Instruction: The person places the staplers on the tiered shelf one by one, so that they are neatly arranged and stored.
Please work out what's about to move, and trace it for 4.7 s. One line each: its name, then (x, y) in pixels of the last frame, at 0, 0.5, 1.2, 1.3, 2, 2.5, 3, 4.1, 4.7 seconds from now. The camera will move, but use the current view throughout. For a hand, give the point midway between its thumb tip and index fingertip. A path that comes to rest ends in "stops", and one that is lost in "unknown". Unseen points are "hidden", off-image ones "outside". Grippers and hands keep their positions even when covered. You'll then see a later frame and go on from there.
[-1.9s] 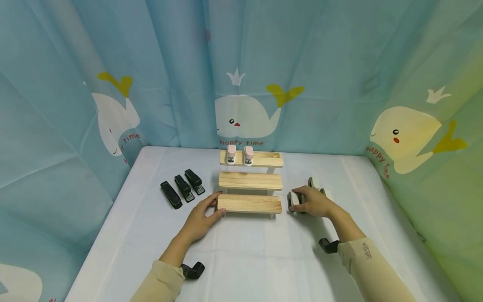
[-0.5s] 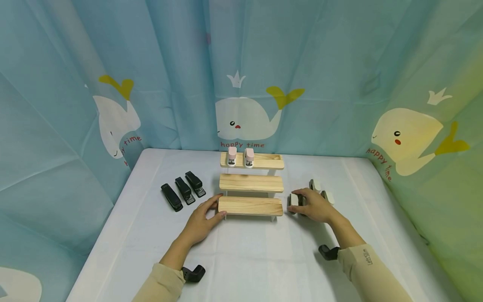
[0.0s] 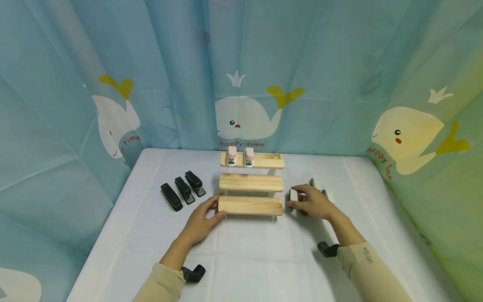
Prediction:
small gray stapler: (292, 198) (293, 192) (294, 181) (294, 180) (293, 170) (292, 166) (289, 163) (278, 157) (272, 157)
right hand: (299, 195) (299, 189) (300, 179) (301, 178) (300, 167) (299, 162) (297, 158) (285, 153) (278, 153)

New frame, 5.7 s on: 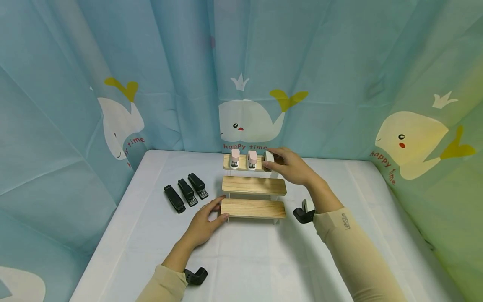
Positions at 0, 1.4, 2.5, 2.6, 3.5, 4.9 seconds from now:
right hand: (273, 155) (273, 155) (281, 157) (283, 157) (297, 162) (314, 175)

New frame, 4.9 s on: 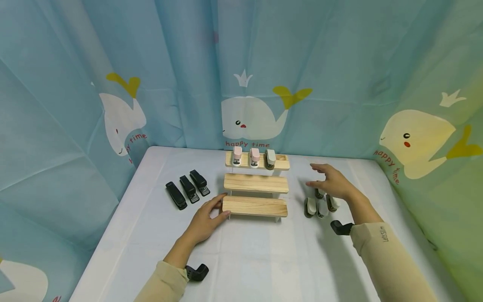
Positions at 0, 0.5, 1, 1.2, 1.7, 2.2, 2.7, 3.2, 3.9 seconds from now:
right hand: (317, 174) (324, 179) (326, 183) stops

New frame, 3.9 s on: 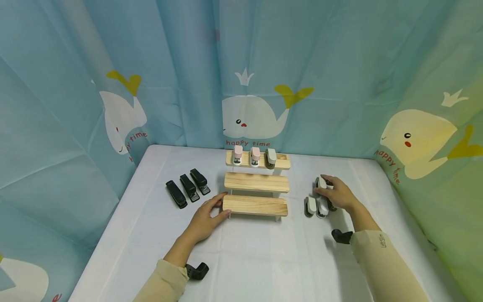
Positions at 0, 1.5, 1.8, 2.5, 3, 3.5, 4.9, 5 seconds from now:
small gray stapler: (321, 184) (312, 171) (309, 168) (303, 163) (299, 160) (294, 158) (285, 157) (285, 157)
right hand: (327, 182) (318, 167) (316, 165) (310, 160) (305, 157) (300, 155) (291, 154) (291, 154)

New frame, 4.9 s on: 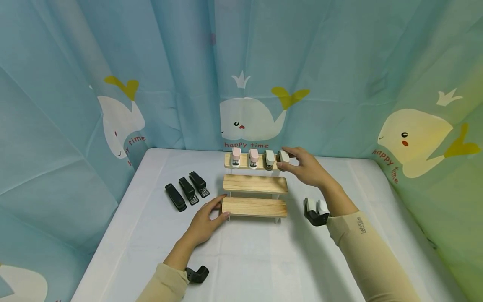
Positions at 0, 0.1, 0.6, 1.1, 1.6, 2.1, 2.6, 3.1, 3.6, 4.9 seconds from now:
right hand: (289, 155) (289, 155) (288, 155) (288, 155) (288, 155) (289, 156) (294, 159) (298, 163) (302, 168) (311, 188)

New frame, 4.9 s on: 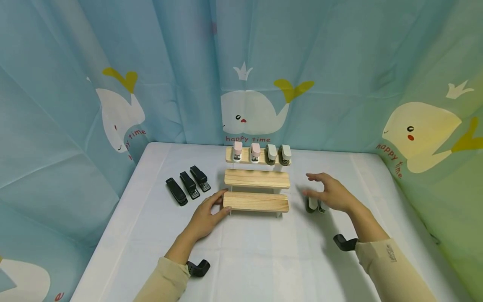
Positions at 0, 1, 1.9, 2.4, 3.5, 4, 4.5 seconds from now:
right hand: (314, 183) (316, 198) (318, 201) (318, 201) (317, 198) (319, 196) unknown

